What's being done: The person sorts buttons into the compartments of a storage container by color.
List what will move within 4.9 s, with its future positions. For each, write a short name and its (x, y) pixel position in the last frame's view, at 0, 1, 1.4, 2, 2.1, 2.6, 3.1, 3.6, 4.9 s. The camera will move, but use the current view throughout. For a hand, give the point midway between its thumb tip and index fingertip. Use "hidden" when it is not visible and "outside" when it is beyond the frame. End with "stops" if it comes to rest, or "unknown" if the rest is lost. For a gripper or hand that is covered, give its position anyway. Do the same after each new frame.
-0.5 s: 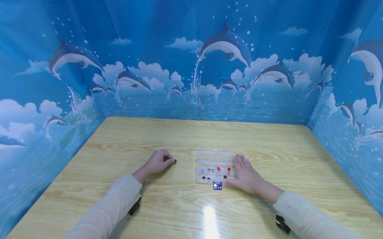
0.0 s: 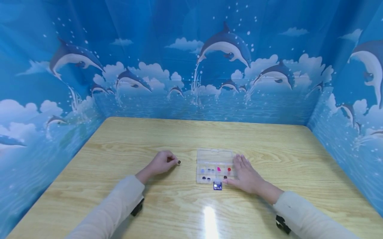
small dark brown button: (179, 162) (187, 164) (191, 164) (199, 164) (200, 164) (205, 165) (211, 166) (220, 170) hidden
left hand: (176, 163) (185, 164) (189, 164) (197, 165) (198, 165) (202, 165) (209, 167) (218, 171) (221, 168)

